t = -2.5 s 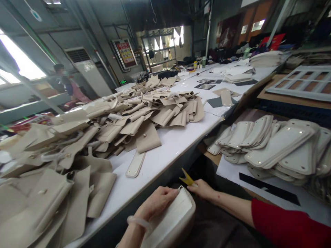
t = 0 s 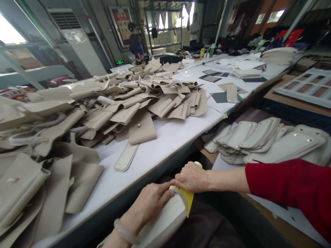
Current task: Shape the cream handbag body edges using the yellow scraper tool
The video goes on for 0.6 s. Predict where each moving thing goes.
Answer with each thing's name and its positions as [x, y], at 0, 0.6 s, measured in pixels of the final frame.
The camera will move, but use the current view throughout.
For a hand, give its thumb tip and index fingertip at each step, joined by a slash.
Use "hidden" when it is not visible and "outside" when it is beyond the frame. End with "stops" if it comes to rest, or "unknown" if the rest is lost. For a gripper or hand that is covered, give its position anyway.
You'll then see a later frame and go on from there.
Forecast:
cream handbag body: [161, 223] [151, 231]
yellow scraper tool: [188, 189] [197, 196]
right hand: [171, 181]/[181, 182] [186, 180]/[195, 199]

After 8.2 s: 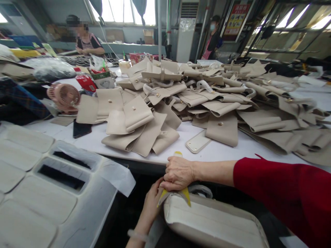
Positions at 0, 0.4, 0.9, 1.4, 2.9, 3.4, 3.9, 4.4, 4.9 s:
cream handbag body: hidden [215, 223] [217, 227] [215, 227] [214, 221] [214, 221] [214, 221] [217, 222] [227, 226]
yellow scraper tool: [176, 183] [177, 184] [183, 193] [187, 199] hidden outside [173, 246] [183, 240] outside
right hand: [161, 187]/[172, 182] [162, 186]/[173, 183] [166, 189]/[178, 189] [172, 191]/[182, 194] unknown

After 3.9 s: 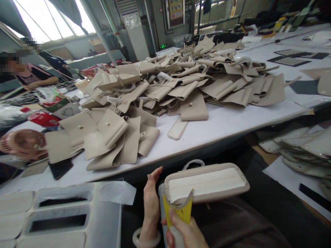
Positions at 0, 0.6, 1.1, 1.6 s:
cream handbag body: [207, 185] [209, 184] [215, 183] [211, 186]
yellow scraper tool: [178, 220] [183, 212] [189, 221] [233, 128]
left hand: [154, 174]/[164, 169] [170, 167]/[179, 176] [183, 160]/[179, 171] [165, 192]/[165, 178]
right hand: [172, 207]/[163, 225] [174, 198]/[168, 219] [184, 203]/[175, 236] [235, 134]/[234, 137]

